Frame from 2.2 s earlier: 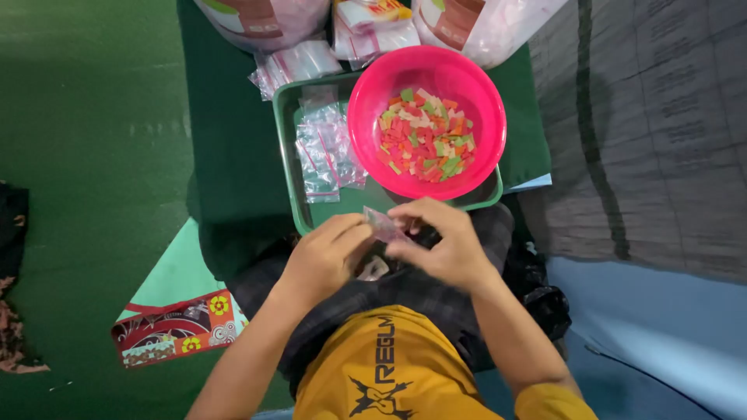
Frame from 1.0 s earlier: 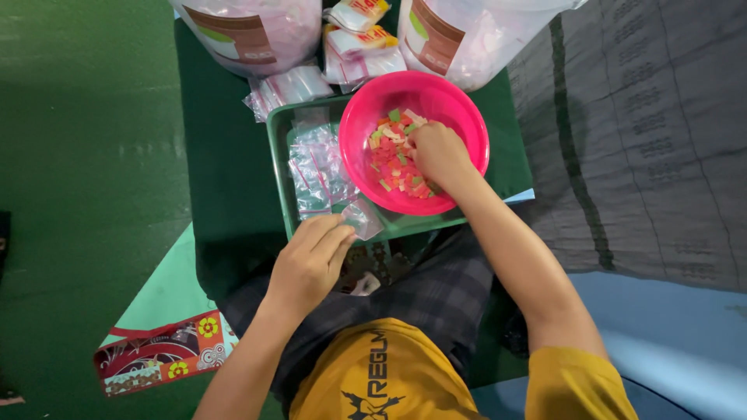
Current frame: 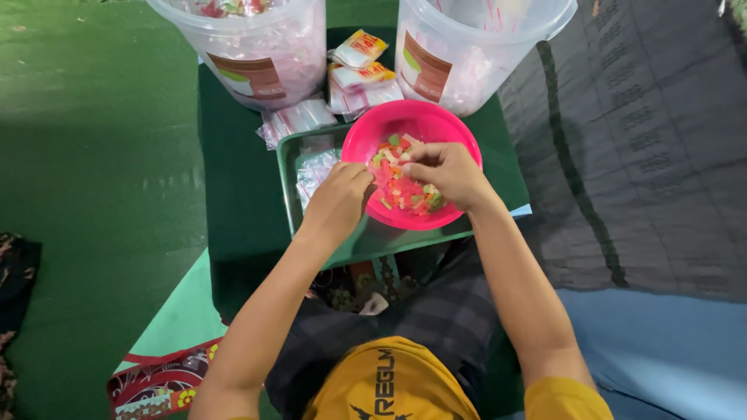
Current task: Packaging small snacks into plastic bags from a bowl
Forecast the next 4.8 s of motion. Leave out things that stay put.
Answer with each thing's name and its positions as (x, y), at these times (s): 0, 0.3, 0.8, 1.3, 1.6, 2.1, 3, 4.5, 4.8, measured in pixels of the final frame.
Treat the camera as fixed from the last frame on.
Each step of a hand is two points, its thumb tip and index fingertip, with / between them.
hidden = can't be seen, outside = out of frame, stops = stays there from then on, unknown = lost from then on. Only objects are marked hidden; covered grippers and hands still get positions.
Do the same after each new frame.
left hand: (375, 188)/(370, 186) (378, 187)/(378, 186) (380, 188)/(375, 188) (385, 191)/(376, 172) (377, 183)/(378, 170) (373, 185)/(376, 159) (373, 184)/(375, 181) (368, 166)/(365, 171) (362, 160)/(354, 168)
right hand: (406, 170)/(404, 158) (401, 177)/(396, 171) (398, 170)/(394, 164) (400, 173)/(395, 163) (407, 173)/(403, 164) (402, 193)/(407, 191) (411, 199)/(416, 198) (399, 178)/(397, 167) (401, 176)/(396, 173)

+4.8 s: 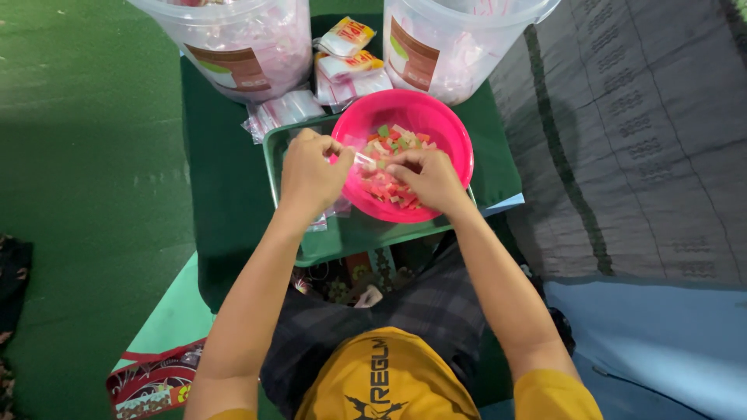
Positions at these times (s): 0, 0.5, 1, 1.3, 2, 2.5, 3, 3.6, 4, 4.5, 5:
small clear zip bag: (366, 165) (373, 196) (355, 258) (352, 267) outside hidden hidden hidden hidden hidden hidden
small clear zip bag: hidden hidden hidden hidden hidden (316, 201) (318, 212) (345, 262) (353, 289) (356, 271) (348, 280)
left hand: (350, 152)/(343, 160) (368, 206)/(369, 182) (356, 255)/(353, 256) (346, 265)/(349, 269) outside (332, 206)/(318, 199) (324, 211)/(319, 215) (346, 285)/(344, 286) (340, 284)/(346, 281) (349, 280)/(348, 283) (363, 296)/(355, 295)
right hand: (391, 167)/(386, 164) (387, 198)/(384, 187) (359, 252)/(358, 254) (356, 265)/(355, 262) (395, 275)/(392, 268) (373, 281)/(370, 276) (362, 284)/(360, 283) (360, 287)/(352, 264) (366, 273)/(362, 274) (359, 275)/(364, 270) (359, 287)/(355, 283)

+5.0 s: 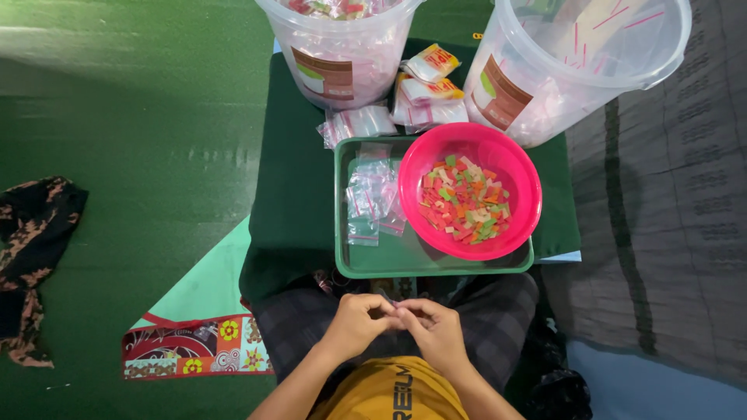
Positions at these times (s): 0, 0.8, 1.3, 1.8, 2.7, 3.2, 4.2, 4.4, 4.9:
small clear zip bag: (392, 302) (401, 301) (400, 307) (404, 296) (405, 201) (421, 199) (447, 196) (445, 195) (442, 191)
left hand: (405, 322)/(397, 320) (402, 306)/(398, 310) (396, 323)/(395, 304) (390, 292)/(393, 296) (391, 222)/(386, 219) (405, 209)/(402, 203) (437, 204)/(433, 187) (433, 205)/(430, 188) (431, 189)/(434, 183)
right hand: (401, 312)/(397, 306) (403, 303)/(400, 301) (410, 303)/(407, 303) (422, 296)/(418, 292) (450, 190)/(454, 175) (444, 196)/(441, 193) (450, 179)/(451, 163) (451, 184)/(449, 166) (458, 206)/(456, 173)

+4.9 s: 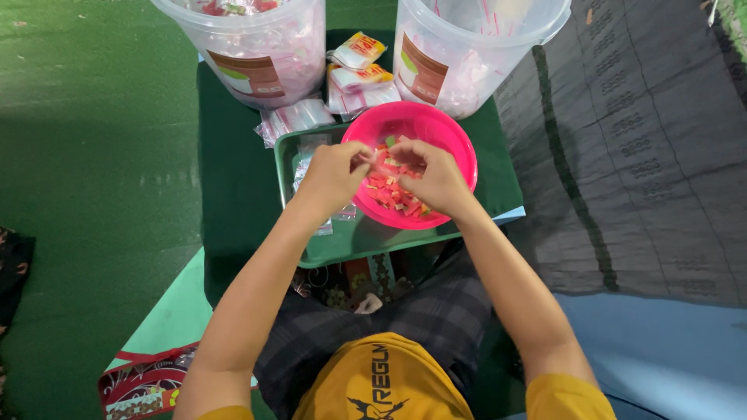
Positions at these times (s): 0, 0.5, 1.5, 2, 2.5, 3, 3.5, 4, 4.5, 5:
small clear zip bag: (381, 168) (375, 168) (381, 213) (370, 179) (257, 9) hidden hidden hidden hidden hidden
small clear zip bag: hidden hidden hidden hidden hidden (321, 208) (366, 268) (357, 286) (366, 279) (349, 286)
left hand: (370, 168)/(372, 162) (371, 154)/(367, 154) (382, 214)/(382, 212) (349, 159)/(354, 163) (279, 39)/outside (330, 210)/(318, 208) (363, 279)/(351, 276) (349, 293)/(350, 292) (369, 296)/(363, 303) (361, 296)/(357, 301)
right hand: (399, 180)/(391, 149) (394, 184)/(390, 175) (386, 213)/(387, 205) (397, 206)/(408, 185) (439, 224)/(440, 220) (435, 219)/(440, 216) (368, 284)/(372, 237) (359, 276)/(361, 273) (367, 291)/(371, 283) (359, 292)/(354, 289)

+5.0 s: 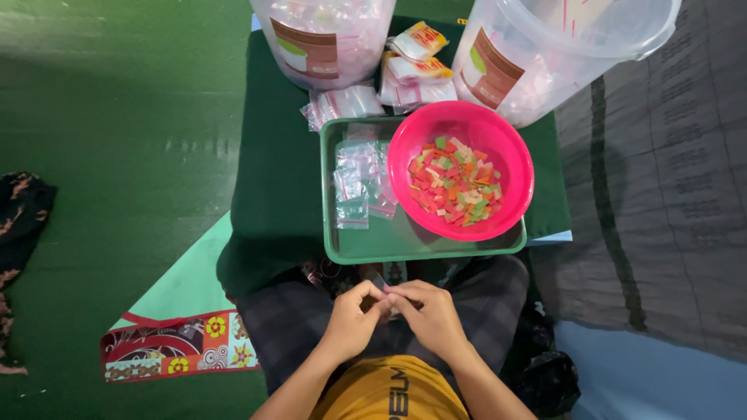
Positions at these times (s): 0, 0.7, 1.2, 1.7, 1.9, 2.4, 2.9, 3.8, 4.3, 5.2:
small clear zip bag: (381, 288) (391, 308) (393, 299) (407, 307) (407, 301) (393, 202) (415, 173) (423, 169) stops
left hand: (392, 301)/(387, 305) (381, 330)/(397, 302) (389, 297)/(387, 301) (407, 321)/(397, 315) (403, 312)/(400, 302) (391, 208)/(390, 200) (406, 173)/(409, 169) (417, 183)/(422, 155) (411, 178)/(413, 173) (421, 180)/(427, 150)
right hand: (391, 297)/(386, 292) (408, 307)/(409, 311) (404, 310)/(404, 300) (421, 298)/(416, 298) (440, 261)/(441, 261) (434, 186)/(437, 173) (442, 170)/(444, 158) (445, 167)/(444, 149) (447, 183)/(445, 168) (446, 157)/(445, 143)

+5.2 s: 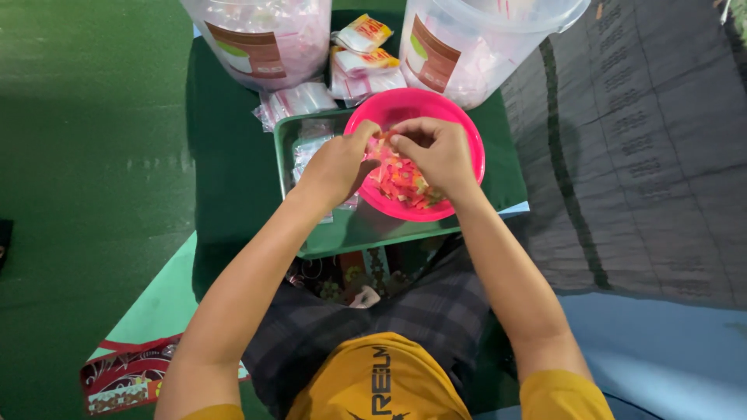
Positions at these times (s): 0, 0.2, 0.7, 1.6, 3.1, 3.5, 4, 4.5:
small clear zip bag: (379, 154) (378, 153) (385, 152) (362, 265) hidden hidden hidden hidden
small clear zip bag: hidden hidden hidden hidden (326, 188) (328, 186) (354, 283) (361, 281)
left hand: (375, 167)/(378, 136) (374, 166)/(376, 138) (384, 160)/(375, 139) (360, 262)/(360, 265) (324, 200)/(325, 205) (313, 184)/(318, 178) (340, 273)/(353, 268) (352, 283)/(354, 280)
right hand: (395, 141)/(392, 127) (393, 143)/(391, 131) (385, 167)/(391, 141) (366, 262)/(367, 262) (377, 299)/(375, 297) (371, 291)/(370, 289) (366, 284)/(359, 273) (379, 271)/(378, 267)

